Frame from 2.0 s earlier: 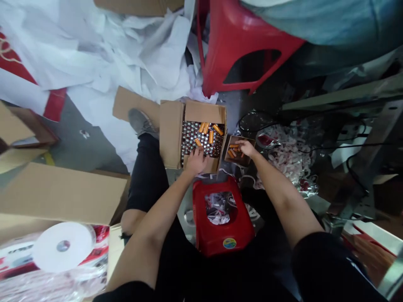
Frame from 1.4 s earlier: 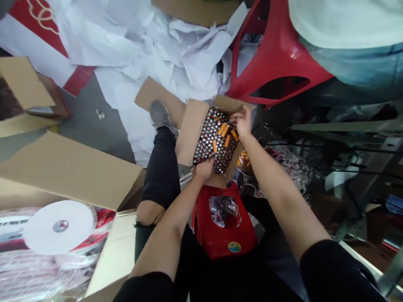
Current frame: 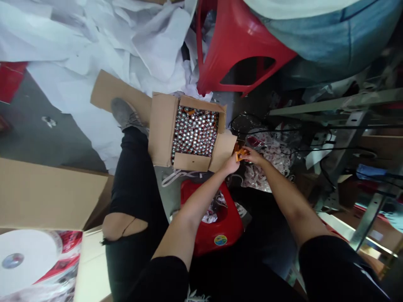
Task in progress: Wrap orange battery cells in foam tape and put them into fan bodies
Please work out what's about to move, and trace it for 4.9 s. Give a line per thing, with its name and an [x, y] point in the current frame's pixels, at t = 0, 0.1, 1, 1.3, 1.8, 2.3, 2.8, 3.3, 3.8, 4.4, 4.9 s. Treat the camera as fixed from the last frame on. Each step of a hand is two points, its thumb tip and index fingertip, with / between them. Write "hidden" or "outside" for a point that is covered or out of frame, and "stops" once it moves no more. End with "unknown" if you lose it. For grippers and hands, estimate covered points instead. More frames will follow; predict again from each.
handful of orange batteries: hidden hidden hidden [188, 107] [185, 108] [184, 110] [187, 112] [197, 117] [247, 154] hidden hidden
left hand: [242, 163]/[244, 157] [240, 164]/[243, 159] [205, 178]/[208, 180] [207, 178]/[210, 179] [206, 174]/[207, 176] [206, 172]/[207, 172] [202, 165]/[203, 167] [201, 165]/[203, 166] [214, 166]/[216, 155] [212, 169]/[214, 155] [218, 176]/[218, 161]
right hand: [239, 158]/[239, 150] [240, 155]/[239, 149] [180, 118]/[187, 110] [187, 114]/[190, 110] [182, 113]/[189, 106] [182, 111]/[183, 107] [187, 110]/[185, 106] [194, 107]/[195, 112] [243, 151]/[240, 146] [236, 139]/[231, 138] [199, 133]/[198, 130]

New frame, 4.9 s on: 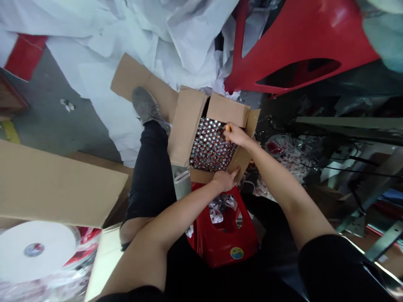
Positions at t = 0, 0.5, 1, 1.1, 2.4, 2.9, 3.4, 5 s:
handful of orange batteries: hidden hidden [207, 122] [207, 125] hidden hidden [215, 116] hidden
right hand: [222, 135]/[220, 132] [217, 118]/[209, 114] [199, 122]/[202, 116] [202, 116]/[206, 111] unknown

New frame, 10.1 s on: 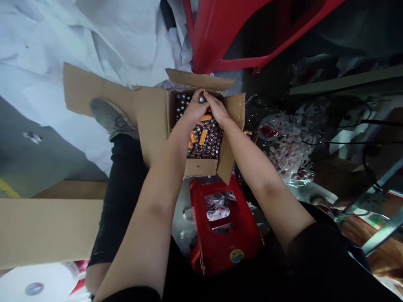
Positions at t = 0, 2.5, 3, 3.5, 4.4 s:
small cardboard box of orange batteries: hidden [235, 141] [234, 144] [252, 165] outside
left hand: [209, 101]/[205, 91] [239, 150]/[233, 139] unknown

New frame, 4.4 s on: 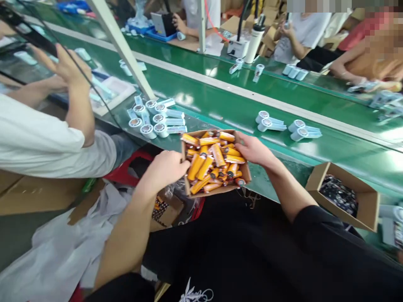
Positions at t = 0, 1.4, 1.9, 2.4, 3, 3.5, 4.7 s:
small cardboard box of orange batteries: [214, 162] [284, 163] [286, 160] [281, 151] [289, 145] [273, 153] [284, 163]
clear plastic bag: hidden [258, 191] [268, 185] [276, 182] [298, 226] hidden hidden
pair of light blue fan bodies: [268, 122] [268, 122] [268, 122] [268, 122] [268, 122] [268, 122] [233, 117]
pair of light blue fan bodies: [302, 131] [302, 131] [302, 131] [302, 131] [302, 131] [302, 131] [326, 141]
left hand: [185, 164]/[181, 172] [197, 213]/[200, 205] [265, 193]/[267, 185] [268, 187]/[274, 186] [286, 226]/[291, 224] [198, 217]/[198, 214] [231, 125]/[236, 114]
right hand: [236, 146]/[228, 140] [299, 144]/[299, 145] [282, 185]/[281, 182] [291, 173]/[301, 171] [295, 157]/[308, 157] [270, 178]/[273, 179] [321, 135]/[323, 130]

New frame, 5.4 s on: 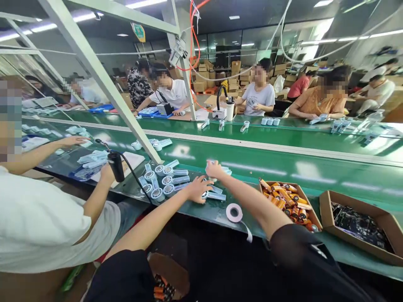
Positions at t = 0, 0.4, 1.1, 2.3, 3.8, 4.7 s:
white foam tape roll: [234, 212] [234, 212] [232, 208] [253, 210] [244, 214] [228, 206]
pair of light blue fan bodies: [211, 194] [206, 192] [206, 184] stops
pair of light blue fan bodies: [219, 170] [211, 173] stops
single orange battery cell: hidden hidden hidden [282, 196] [348, 185] [276, 160]
left hand: [203, 201]/[212, 190] [220, 211]/[224, 198] [233, 216]/[239, 210] [250, 211]/[263, 213] [252, 223]/[251, 217] [254, 167]/[255, 169]
right hand: [208, 170]/[209, 162] [203, 168]/[206, 162] [256, 232]/[253, 239] [283, 201]/[275, 192] [337, 188]/[355, 182] [276, 160]/[276, 152]

